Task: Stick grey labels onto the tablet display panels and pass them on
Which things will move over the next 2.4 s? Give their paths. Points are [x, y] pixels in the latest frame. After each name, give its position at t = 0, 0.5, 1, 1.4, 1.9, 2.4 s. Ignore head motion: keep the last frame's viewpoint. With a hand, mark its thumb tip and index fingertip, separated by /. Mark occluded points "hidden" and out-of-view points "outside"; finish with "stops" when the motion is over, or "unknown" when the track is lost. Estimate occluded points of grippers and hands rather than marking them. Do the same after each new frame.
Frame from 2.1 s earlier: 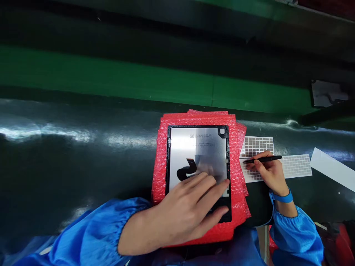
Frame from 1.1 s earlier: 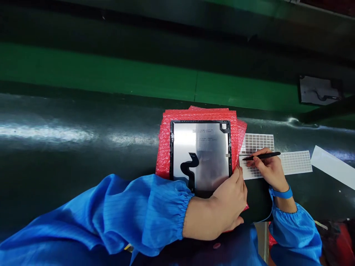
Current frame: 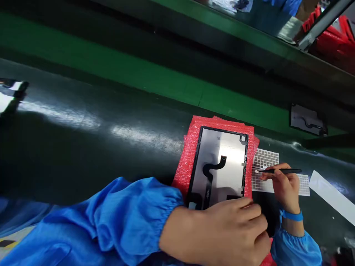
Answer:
black tweezers: [280, 171] [228, 152] [226, 148] [225, 148] [225, 147] [275, 162]
tablet display panel: [219, 171] [219, 171] [219, 171] [219, 171] [219, 171] [223, 178]
left hand: [264, 257]/[253, 228] [195, 144]/[195, 143] [195, 150]/[198, 150] [196, 150]/[200, 150] [200, 151]/[200, 151] [211, 153]/[207, 147]
right hand: [274, 167]/[272, 169] [217, 152]/[218, 154] [215, 146]/[218, 149] [214, 145]/[217, 149] [213, 144]/[216, 147] [273, 160]/[270, 159]

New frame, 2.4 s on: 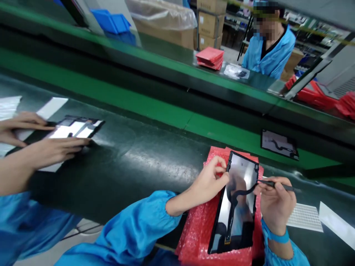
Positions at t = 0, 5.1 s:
black tweezers: [276, 185] [275, 192]
tablet display panel: [237, 201] [190, 109]
tablet display panel: [280, 144] [227, 126]
left hand: [228, 177]/[225, 172] [222, 119]/[219, 114]
right hand: [275, 183]/[272, 182] [266, 185]/[266, 182]

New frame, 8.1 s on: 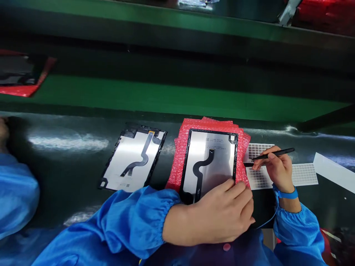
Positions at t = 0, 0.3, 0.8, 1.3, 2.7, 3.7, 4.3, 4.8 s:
black tweezers: [274, 154] [260, 155] [257, 155] [257, 155] [271, 167] [210, 143] stops
left hand: [253, 214]/[248, 195] [233, 192]/[234, 173] [233, 191]/[234, 170] [234, 188]/[233, 165] [250, 224]/[248, 189] [184, 156]/[186, 152] [186, 154]/[188, 156] [187, 154]/[189, 156]
right hand: [267, 151]/[262, 153] [252, 154]/[249, 156] [248, 155]/[245, 156] [250, 153]/[247, 155] [264, 166]/[262, 168] [199, 144]/[201, 147] stops

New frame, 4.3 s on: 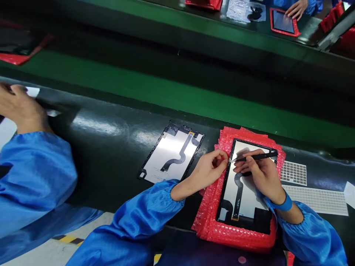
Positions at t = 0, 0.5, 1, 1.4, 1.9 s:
black tweezers: [256, 157] [256, 156] [257, 157] [257, 155] [284, 168]
left hand: [226, 161]/[226, 163] [226, 162]/[227, 164] [227, 161]/[227, 164] [230, 160]/[225, 161] [231, 166]/[225, 172]
right hand: [246, 155]/[243, 157] [245, 156]/[242, 157] [245, 156]/[241, 157] [245, 153]/[242, 156] [280, 165]/[273, 163]

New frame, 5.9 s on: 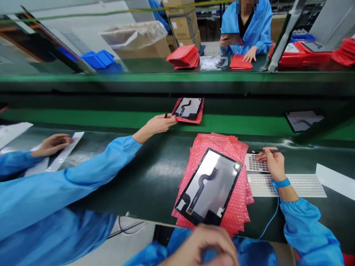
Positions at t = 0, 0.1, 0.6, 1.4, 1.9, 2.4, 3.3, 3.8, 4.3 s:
black tweezers: [267, 151] [267, 152] [265, 153] [276, 155] [264, 155] [261, 153] [241, 152] [242, 152] [265, 163]
tablet display panel: [209, 188] [209, 188] [213, 192] [219, 179] [212, 174] [208, 168] stops
stack of red bubble wrap bags: [214, 183] [214, 183] [214, 183] [214, 183] [211, 181] [209, 181] [210, 175] stops
right hand: [264, 147]/[263, 149] [264, 147]/[263, 150] [263, 148]/[262, 151] [266, 149]/[265, 151] [264, 150]/[262, 152] [256, 152]/[254, 153] [236, 151]/[235, 154] [235, 152]/[235, 154] [261, 162]/[260, 164]

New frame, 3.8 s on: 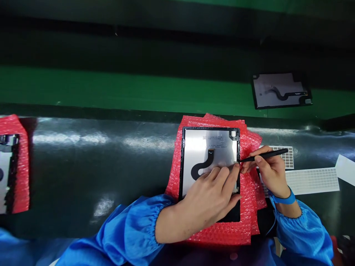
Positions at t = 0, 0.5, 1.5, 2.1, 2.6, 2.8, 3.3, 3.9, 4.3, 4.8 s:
black tweezers: [265, 155] [292, 168] [283, 181] [286, 179] [290, 178] [300, 175] [230, 173] [212, 161] stops
tablet display panel: [210, 173] [210, 173] [210, 173] [207, 171] [210, 176] [215, 183] [212, 191] [207, 192] stops
stack of red bubble wrap bags: [214, 180] [214, 180] [214, 180] [208, 181] [211, 187] [214, 192] [217, 195] stops
left hand: [238, 193]/[239, 166] [237, 190]/[239, 163] [216, 187]/[224, 176] [188, 164]/[182, 143] [190, 167]/[187, 145] [194, 172]/[190, 152] [189, 177]/[190, 157] [189, 175]/[190, 157] stops
right hand: [255, 155]/[251, 156] [287, 166]/[283, 165] [271, 181]/[269, 182] [277, 179]/[274, 179] [280, 177]/[278, 178] [295, 173]/[292, 176] [216, 174]/[217, 173] [198, 162]/[202, 160] stops

